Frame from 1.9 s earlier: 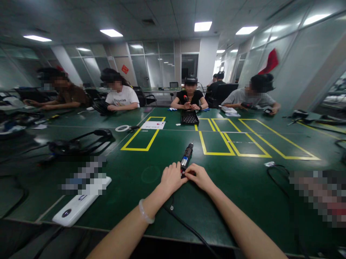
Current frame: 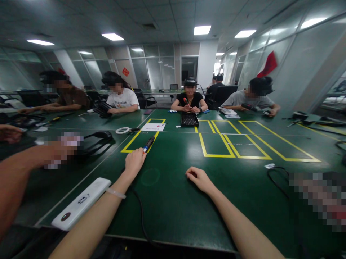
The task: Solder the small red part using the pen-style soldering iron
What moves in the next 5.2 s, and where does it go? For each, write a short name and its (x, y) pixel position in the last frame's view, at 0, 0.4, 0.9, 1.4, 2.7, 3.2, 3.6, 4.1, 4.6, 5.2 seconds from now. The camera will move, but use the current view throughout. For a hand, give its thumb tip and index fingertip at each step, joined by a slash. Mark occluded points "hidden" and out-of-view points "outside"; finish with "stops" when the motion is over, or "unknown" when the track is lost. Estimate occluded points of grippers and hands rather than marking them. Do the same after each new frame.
black pen-style soldering iron: (148, 145) (146, 149) (146, 149) (146, 149) (153, 153) (178, 160) (182, 160) (182, 161) (169, 156) (148, 148)
left hand: (147, 154)/(145, 154) (184, 166)/(187, 161) (183, 170)/(188, 167) (185, 173)/(186, 172) (156, 164)/(149, 161) (178, 178)/(173, 171) (182, 180)/(178, 172) (184, 175)/(178, 171) (166, 170)/(161, 164) (145, 160)/(141, 155)

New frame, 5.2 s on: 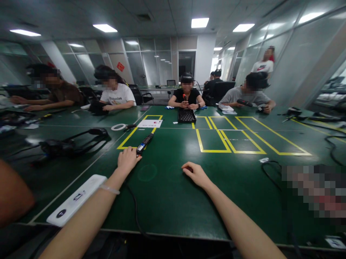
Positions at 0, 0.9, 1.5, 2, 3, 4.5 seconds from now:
black pen-style soldering iron: (144, 144) (139, 147) (139, 147) (139, 147) (156, 151) (182, 155)
left hand: (141, 156)/(137, 151) (179, 163)/(182, 159) (180, 170)/(184, 165) (176, 165)/(177, 162) (158, 165)/(151, 159) (180, 170)/(174, 161)

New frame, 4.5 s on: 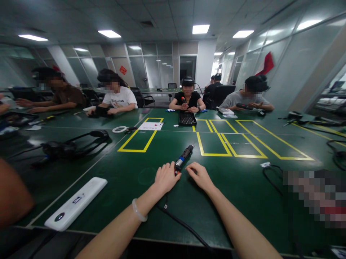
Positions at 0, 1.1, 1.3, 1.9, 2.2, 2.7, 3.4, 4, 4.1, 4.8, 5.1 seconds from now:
black pen-style soldering iron: (183, 159) (137, 146) (137, 146) (136, 150) (136, 150) (136, 150) (136, 150) (136, 150) (136, 150) (139, 149) (158, 154)
left hand: (180, 173)/(174, 165) (134, 156)/(130, 155) (133, 154)/(130, 155) (180, 166)/(183, 163) (181, 174)/(184, 163) (179, 175)/(183, 168) (182, 175)/(182, 171) (179, 171)/(180, 171) (170, 164)/(171, 162) (141, 161)/(134, 158) (162, 168)/(154, 165)
right hand: (187, 169)/(185, 171) (187, 171)/(185, 173) (187, 171)/(185, 173) (185, 172)/(183, 169) (181, 178)/(181, 175) (181, 174)/(184, 173) (184, 169)/(184, 173) (182, 173)/(184, 172) stops

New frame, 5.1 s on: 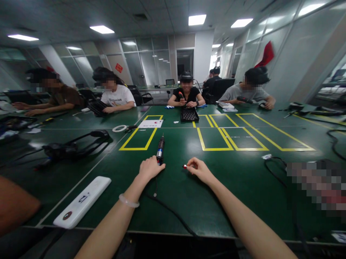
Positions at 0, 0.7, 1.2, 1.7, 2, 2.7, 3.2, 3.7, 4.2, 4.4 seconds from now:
black pen-style soldering iron: (160, 151) (179, 156) (181, 156) (181, 154) (177, 155) (144, 148) (142, 145) (139, 149) stops
small red part: (184, 167) (183, 168) (181, 170) (181, 167) (172, 169) hidden hidden (177, 166) (183, 168) (183, 168)
left hand: (165, 164)/(156, 162) (185, 172)/(176, 162) (186, 172)/(177, 160) (184, 169)/(176, 164) (177, 170)/(171, 161) (143, 158)/(137, 152) (140, 156)/(137, 156) (179, 160)/(182, 158) (181, 165)/(185, 162) (182, 170)/(186, 164)
right hand: (187, 168)/(188, 166) (185, 170)/(186, 169) (185, 170)/(184, 172) (186, 168)/(183, 165) (186, 169)/(184, 169) (186, 169)/(184, 169) (186, 170)/(184, 170) (186, 168)/(184, 164) (184, 170)/(185, 168) (185, 169)/(186, 168)

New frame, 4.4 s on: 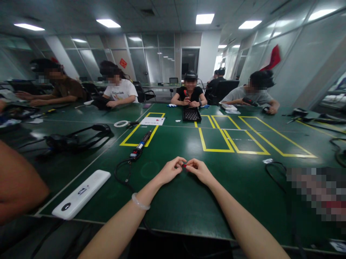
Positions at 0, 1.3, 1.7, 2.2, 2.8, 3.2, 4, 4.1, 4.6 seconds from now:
black pen-style soldering iron: (141, 145) hidden (145, 143) (169, 150) (183, 154) (183, 153) (180, 152) (175, 151) (150, 143)
small red part: (184, 166) (186, 165) (185, 166) (184, 167) (183, 167) (182, 168) (175, 166) (171, 165) (169, 161)

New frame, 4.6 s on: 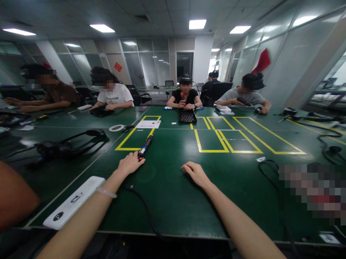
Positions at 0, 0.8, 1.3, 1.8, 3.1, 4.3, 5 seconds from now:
black pen-style soldering iron: (145, 147) (138, 149) (138, 149) (138, 149) (144, 149) (180, 156) (163, 152)
small red part: (164, 165) (161, 159) (178, 170) (180, 170) (180, 169) (179, 170) (157, 164)
left hand: (145, 158)/(138, 155) (162, 154)/(162, 156) (180, 165)/(180, 166) (180, 166)/(181, 167) (145, 161)/(138, 159) (185, 173)/(176, 167) (161, 164)/(155, 159)
right hand: (185, 166)/(182, 170) (184, 167)/(181, 170) (179, 173)/(179, 169) (182, 169)/(184, 175) (183, 170)/(182, 168) (183, 169)/(181, 171) (186, 168)/(183, 164)

